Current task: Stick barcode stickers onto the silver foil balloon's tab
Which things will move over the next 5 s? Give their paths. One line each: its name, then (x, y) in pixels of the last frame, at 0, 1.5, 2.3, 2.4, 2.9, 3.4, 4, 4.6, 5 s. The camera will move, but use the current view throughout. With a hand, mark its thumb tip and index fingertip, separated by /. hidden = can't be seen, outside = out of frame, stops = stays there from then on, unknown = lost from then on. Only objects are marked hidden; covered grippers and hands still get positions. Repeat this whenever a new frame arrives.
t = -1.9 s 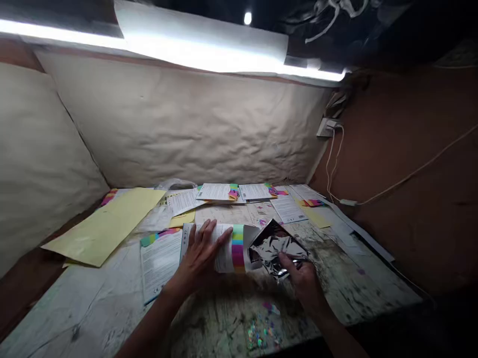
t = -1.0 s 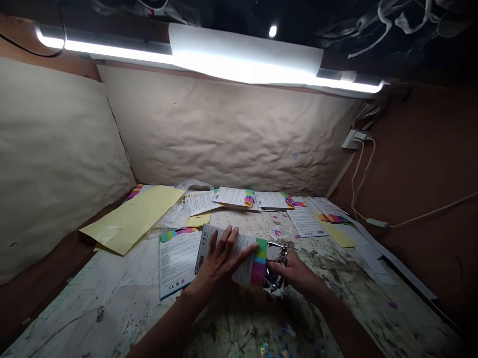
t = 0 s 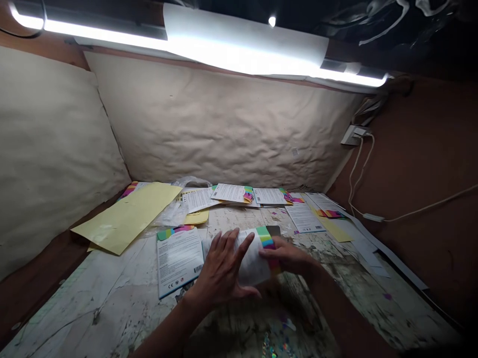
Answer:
white balloon packet with rainbow tab: (243, 258) (249, 308) (255, 308) (256, 311) (251, 316) (250, 319) (254, 329) (254, 325) (255, 322)
left hand: (255, 292)/(253, 235) (245, 268)/(231, 234) (261, 290)/(253, 266) (260, 285)/(252, 266) (257, 288)/(251, 270) (257, 291)/(250, 274) (254, 294)/(249, 284) (251, 285)/(243, 259) (253, 282)/(252, 248)
right hand: (262, 253)/(252, 252) (253, 278)/(249, 251) (271, 266)/(267, 258) (270, 263)/(266, 256) (264, 265)/(261, 246) (260, 265)/(255, 266) (265, 277)/(255, 272) (270, 290)/(262, 261) (269, 294)/(263, 262)

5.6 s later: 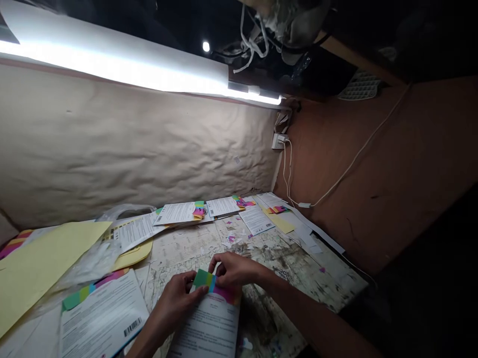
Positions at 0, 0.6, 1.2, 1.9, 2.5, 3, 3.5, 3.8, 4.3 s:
white balloon packet with rainbow tab: (208, 320) (195, 335) (196, 299) (184, 300) (191, 294) (177, 283) (176, 311) (174, 313) (178, 307)
white balloon packet with rainbow tab: (180, 213) (180, 213) (180, 213) (180, 213) (180, 213) (180, 213) (204, 222) (241, 265) (266, 272)
white balloon packet with rainbow tab: hidden hidden hidden hidden hidden hidden (178, 236) (208, 253) (221, 252)
right hand: (218, 286)/(206, 277) (217, 279)/(200, 276) (223, 272)/(215, 267) (217, 270)/(209, 267) (218, 262)/(214, 266) (205, 220)/(206, 226) (220, 217)/(222, 222) (249, 236)/(248, 239) (241, 246)/(237, 233)

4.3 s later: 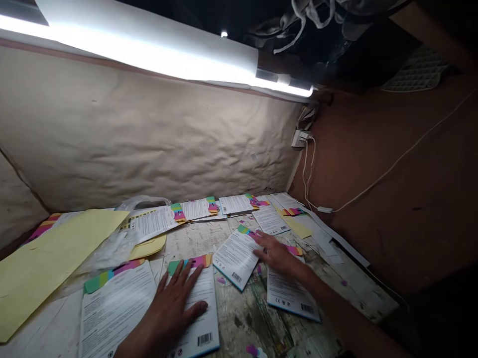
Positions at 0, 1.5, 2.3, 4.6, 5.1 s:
white balloon packet with rainbow tab: (192, 306) hidden (233, 283) stops
white balloon packet with rainbow tab: (116, 311) (116, 311) (139, 318) hidden outside
white balloon packet with rainbow tab: (293, 288) (293, 288) (293, 288) (316, 270) hidden
white balloon packet with rainbow tab: (238, 257) (264, 280) stops
white balloon packet with rainbow tab: (238, 204) (202, 309) outside hidden outside
left hand: (203, 300)/(201, 267) (189, 271)/(193, 278) (1, 354)/outside unknown
right hand: (257, 250)/(253, 235) (223, 253)/(213, 254) outside/(138, 343) (321, 272)/(313, 257) unknown

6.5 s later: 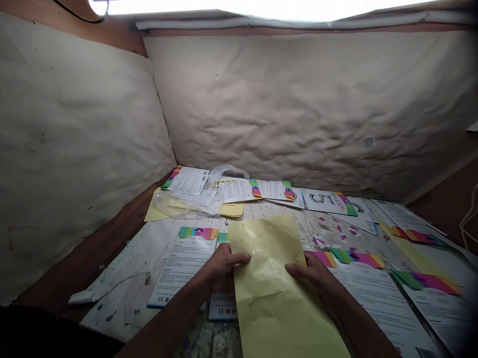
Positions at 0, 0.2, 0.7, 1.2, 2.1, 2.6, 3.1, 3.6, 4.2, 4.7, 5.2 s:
large yellow sticker sheet: (278, 288) (277, 285) (258, 284) (265, 286) (166, 193) (162, 193) (168, 197) (196, 188) (234, 209) (229, 206) (234, 223)
left hand: (253, 258)/(256, 251) (252, 255)/(254, 246) (247, 249)/(249, 245) (249, 253)/(250, 258) (154, 199)/(153, 207) (152, 198)/(151, 203) (159, 199)/(157, 198) (193, 210)/(192, 197) (233, 225)/(234, 221) (219, 219)/(216, 212) (222, 219)/(218, 212)
right hand: (289, 262)/(278, 250) (296, 246)/(299, 228) (253, 252)/(246, 250) (253, 250)/(252, 252) (195, 235)/(197, 235) (193, 241)/(197, 243) (198, 241)/(197, 240) (245, 210)/(240, 212) (240, 229)/(233, 225) (229, 228)/(225, 219) (242, 219)/(241, 209)

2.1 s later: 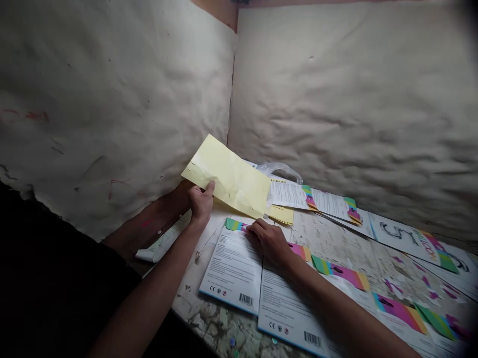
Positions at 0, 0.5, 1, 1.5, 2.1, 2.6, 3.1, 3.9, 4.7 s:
large yellow sticker sheet: (228, 179) (224, 178) (231, 184) (288, 186) (331, 223) (316, 216) (311, 236) (310, 248) (319, 240)
left hand: (216, 182)/(211, 190) (214, 181)/(210, 186) (223, 184)/(218, 182) (280, 211)/(273, 194) (319, 241)/(314, 234) (296, 226)/(285, 215) (297, 227)/(285, 215) (303, 230)/(298, 223) (314, 247)/(307, 235)
right hand: (249, 231)/(248, 231) (246, 236)/(247, 238) (259, 240)/(254, 237) (328, 224)/(312, 223) (331, 249)/(320, 241) (308, 241)/(304, 228) (317, 233)/(315, 220) (315, 242)/(306, 232) (333, 252)/(325, 250)

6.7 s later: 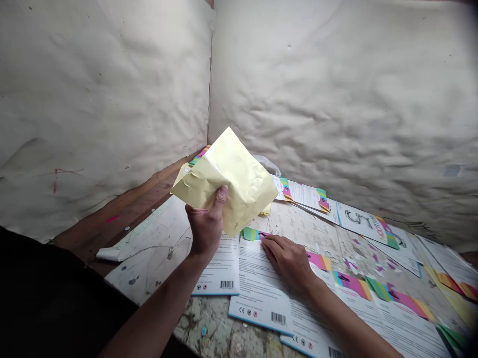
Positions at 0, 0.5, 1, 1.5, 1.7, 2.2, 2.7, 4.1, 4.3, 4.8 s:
white balloon packet with rainbow tab: (262, 280) (260, 279) (258, 280) (258, 281) (259, 283) (262, 288) (265, 292) stops
large yellow sticker sheet: (226, 182) (227, 182) (229, 184) (230, 183) (230, 183) (236, 189) (270, 205) (287, 218) (288, 218) (274, 199)
left hand: (228, 187)/(219, 180) (230, 188)/(221, 182) (231, 190)/(224, 183) (231, 191)/(222, 182) (231, 190)/(223, 182) (233, 191)/(226, 184) (247, 202)/(247, 193) (278, 230)/(281, 225) (279, 234)/(284, 227) (260, 210)/(257, 205)
right hand: (267, 245)/(262, 242) (269, 240)/(268, 240) (267, 242)/(266, 243) (265, 244)/(264, 246) (264, 248)/(264, 251) (271, 259)/(269, 250) (300, 209)/(292, 203) (281, 229)/(276, 226) (286, 230)/(280, 230) (328, 265)/(321, 262)

